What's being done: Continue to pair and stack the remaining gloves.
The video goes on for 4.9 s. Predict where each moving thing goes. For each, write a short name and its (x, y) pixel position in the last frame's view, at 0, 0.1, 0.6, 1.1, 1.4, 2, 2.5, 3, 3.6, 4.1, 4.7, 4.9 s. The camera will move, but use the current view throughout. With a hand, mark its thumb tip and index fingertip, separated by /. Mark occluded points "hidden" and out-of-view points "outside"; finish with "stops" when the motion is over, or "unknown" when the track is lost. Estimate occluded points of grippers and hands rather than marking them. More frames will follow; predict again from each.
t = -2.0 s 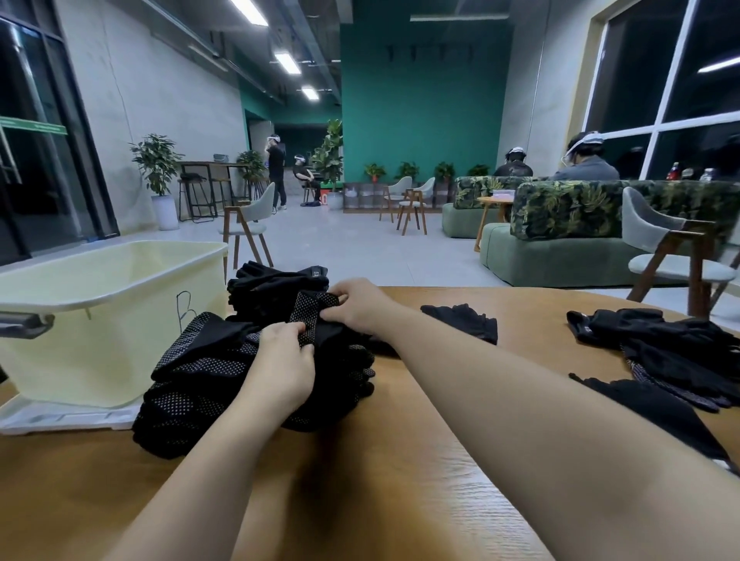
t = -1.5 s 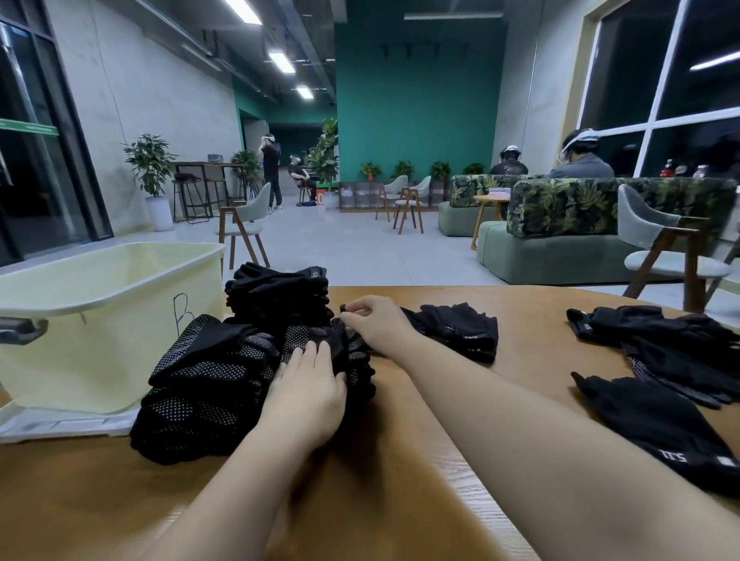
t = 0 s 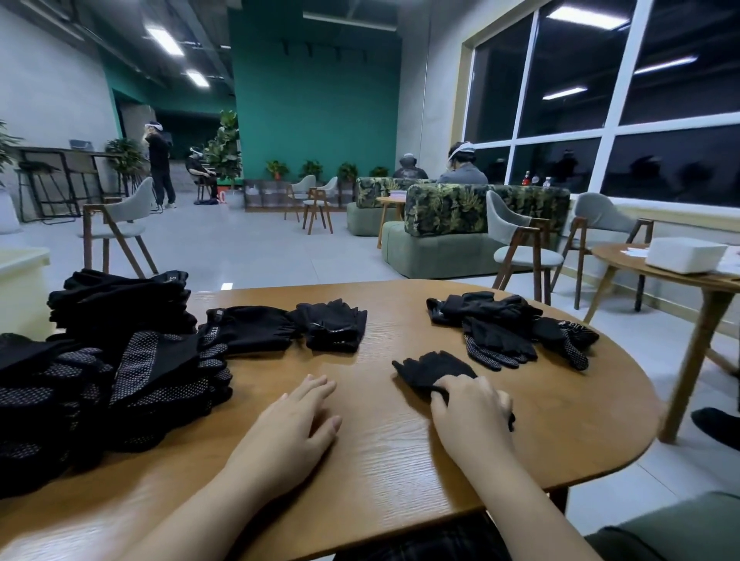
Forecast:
black fingerless glove: (445, 376) (416, 373) (349, 403) (325, 410) (312, 408) (305, 409) (301, 436) (299, 449) (298, 463) (293, 455) stops
black fingerless glove: (332, 320) (332, 320) (332, 320) (332, 320) (330, 314) (333, 288) (294, 386) (298, 394) (312, 392) (312, 395) (304, 400) (303, 400)
left hand: (339, 410)/(336, 367) (344, 412)/(338, 365) (341, 411)/(343, 376) (308, 396)/(306, 398) (288, 399)/(276, 368) (265, 388)/(267, 379) (266, 393)/(257, 366) (265, 399)/(269, 369) (298, 454)/(314, 421) (300, 423)/(310, 409) (290, 488)/(300, 445) (289, 471)/(304, 443)
right hand: (435, 379)/(428, 371) (427, 369)/(418, 361) (368, 384)/(369, 363) (352, 345)/(355, 322) (314, 341)/(298, 316) (342, 319)/(339, 281) (336, 425)/(305, 387) (314, 412)/(291, 374) (307, 465)/(306, 403) (310, 454)/(315, 387) (313, 456)/(326, 428) (311, 450)/(327, 429)

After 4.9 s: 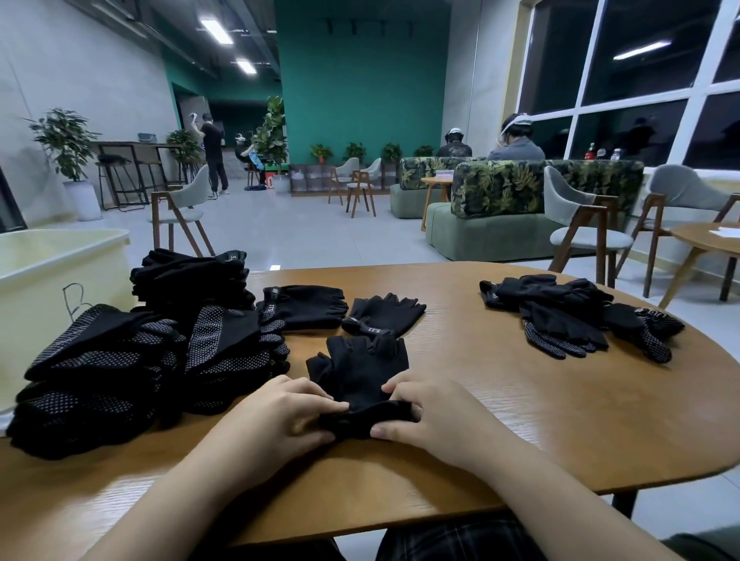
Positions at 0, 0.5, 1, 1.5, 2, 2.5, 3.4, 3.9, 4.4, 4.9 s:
black fingerless glove: (356, 426) (353, 416) (371, 381) (322, 278) (309, 296) stops
black fingerless glove: (361, 377) (369, 370) (368, 359) (322, 264) (309, 286) stops
black fingerless glove: (385, 315) (385, 315) (385, 315) (385, 315) (385, 315) (385, 315) (385, 315) (404, 315) stops
black fingerless glove: hidden hidden hidden hidden hidden hidden (541, 284) (541, 284) (529, 282) (466, 294)
black fingerless glove: hidden hidden hidden hidden hidden hidden (572, 292) (572, 292) (573, 291) (533, 284)
left hand: (348, 444)/(361, 419) (335, 362)/(338, 350) (333, 347)/(343, 324) (288, 254)/(291, 244) (277, 279)/(278, 276) (295, 310)/(280, 287) (394, 341)/(383, 316) (402, 348)/(415, 321) (407, 351)/(416, 333) (413, 359)/(422, 310)
right hand: (368, 426)/(381, 407) (376, 408)/(348, 381) (357, 355)/(362, 342) (341, 261)/(341, 256) (324, 280)/(332, 267) (313, 302)/(317, 287) (446, 329)/(452, 303) (507, 306)/(506, 287) (511, 291)/(518, 280) (472, 319)/(479, 308)

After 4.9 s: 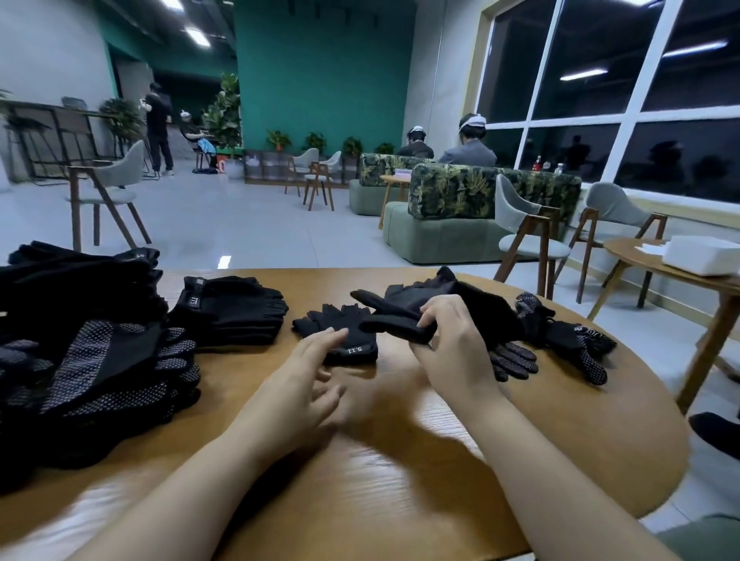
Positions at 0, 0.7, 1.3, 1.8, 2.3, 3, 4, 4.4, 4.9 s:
black fingerless glove: (335, 329) (335, 329) (332, 331) (342, 318) (279, 400) (282, 407) (297, 399) (275, 404) (273, 382)
black fingerless glove: (407, 312) (337, 391) (290, 421) (290, 419) (276, 461) (276, 473) (276, 468) (274, 468) (275, 440)
black fingerless glove: (476, 310) (446, 356) stops
left hand: (345, 386)/(357, 331) (306, 429)/(305, 426) (285, 468)/(288, 435) (271, 438)/(250, 372) (266, 444)/(222, 361) (286, 487)/(284, 437) (251, 417)/(245, 391) (249, 406)/(244, 368) (261, 417)/(262, 378)
right hand: (414, 339)/(421, 328) (386, 375)/(384, 354) (347, 354)/(342, 329) (369, 317)/(368, 337) (287, 439)/(279, 419) (290, 453)/(302, 439) (295, 418)/(271, 415) (283, 419)/(284, 355) (287, 431)/(271, 387)

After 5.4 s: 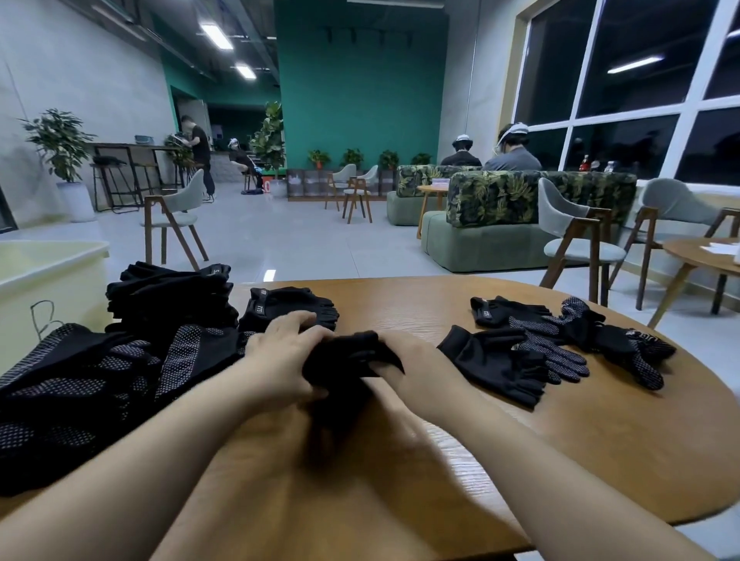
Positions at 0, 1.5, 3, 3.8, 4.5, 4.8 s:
black fingerless glove: (345, 356) (300, 297) (293, 298) stops
black fingerless glove: (342, 387) (302, 295) (301, 309) stops
black fingerless glove: (495, 362) (495, 362) (495, 362) (490, 368) (386, 359) (385, 362)
left hand: (328, 387)/(338, 329) (301, 304)/(294, 282) (327, 299)/(323, 273) (389, 376)/(389, 335) (375, 380)/(381, 356) (376, 368)/(381, 358)
right hand: (370, 359)/(364, 350) (312, 299)/(318, 298) (339, 305)/(345, 284) (420, 360)/(433, 339) (436, 367)/(418, 367) (460, 337)/(459, 319)

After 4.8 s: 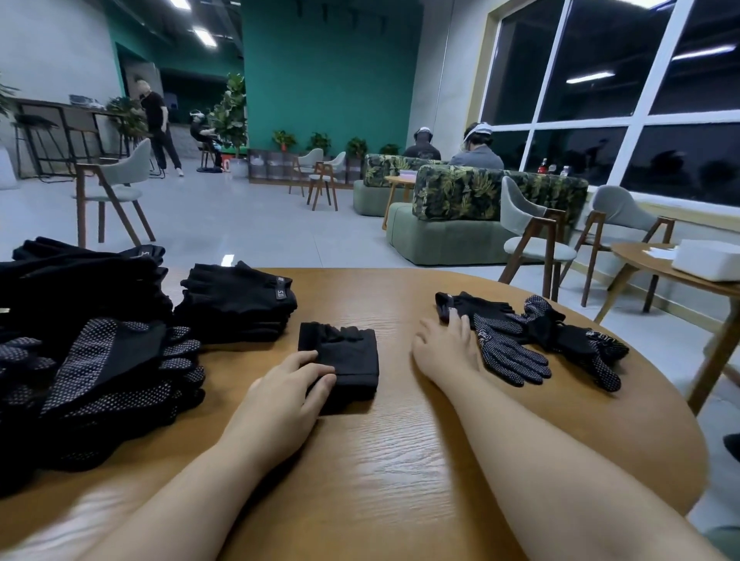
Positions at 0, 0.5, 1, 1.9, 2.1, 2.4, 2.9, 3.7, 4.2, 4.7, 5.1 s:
black fingerless glove: (342, 362) (343, 363) (328, 370) (314, 390) (301, 405) (300, 416) (308, 416) (324, 425) (307, 427) (293, 417) (303, 376)
black fingerless glove: (474, 310) (465, 313) (405, 332) (333, 324) (320, 356) (318, 362) (315, 364) (318, 392) (309, 361) (297, 367) (305, 347)
left hand: (331, 371)/(337, 359) (325, 376)/(337, 363) (314, 410)/(320, 391) (299, 420)/(293, 383) (300, 418)/(292, 379) (303, 417)/(302, 346) (300, 405)/(292, 378) (286, 399)/(306, 374) (290, 414)/(297, 370) (288, 424)/(301, 387) (297, 363)/(302, 323)
right hand: (423, 335)/(424, 315) (427, 321)/(448, 313) (422, 354)/(419, 347) (350, 339)/(354, 334) (322, 378)/(323, 364) (315, 400)/(312, 385) (318, 421)/(301, 399) (299, 347)/(299, 335) (299, 387)/(292, 389) (294, 414)/(306, 391) (328, 345)/(313, 329)

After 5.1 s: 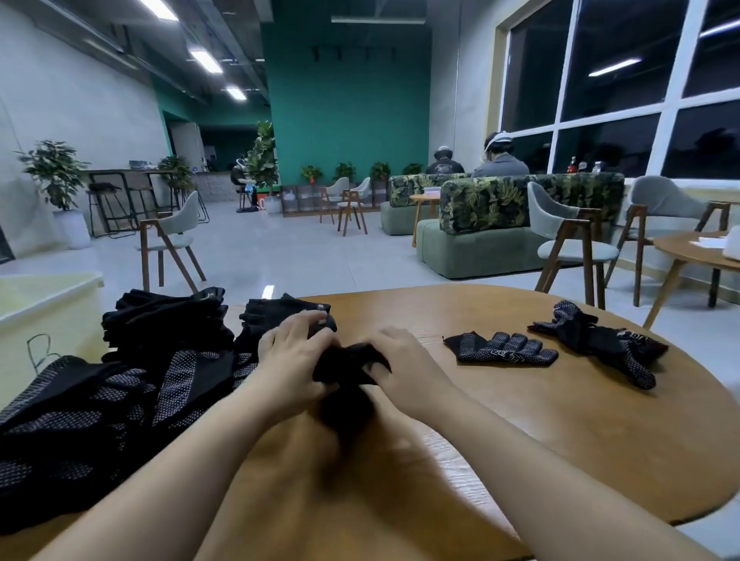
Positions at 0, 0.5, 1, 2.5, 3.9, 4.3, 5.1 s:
black fingerless glove: (347, 387) (339, 335) (319, 313) (292, 319) stops
black fingerless glove: (347, 362) (338, 307) (319, 292) (290, 304) stops
black dotted glove: (502, 349) (502, 349) (502, 349) (502, 349) (505, 348) (478, 352) (380, 385)
left hand: (341, 377)/(343, 342) (318, 330)/(322, 315) (293, 287)/(291, 279) (290, 331)/(279, 305) (392, 380)/(386, 347) (396, 396)/(391, 355) (360, 414)/(365, 407)
right hand: (366, 359)/(352, 346) (368, 294)/(361, 301) (348, 288)/(361, 285) (304, 317)/(307, 296) (458, 354)/(468, 342) (460, 362)/(457, 356) (427, 402)/(394, 393)

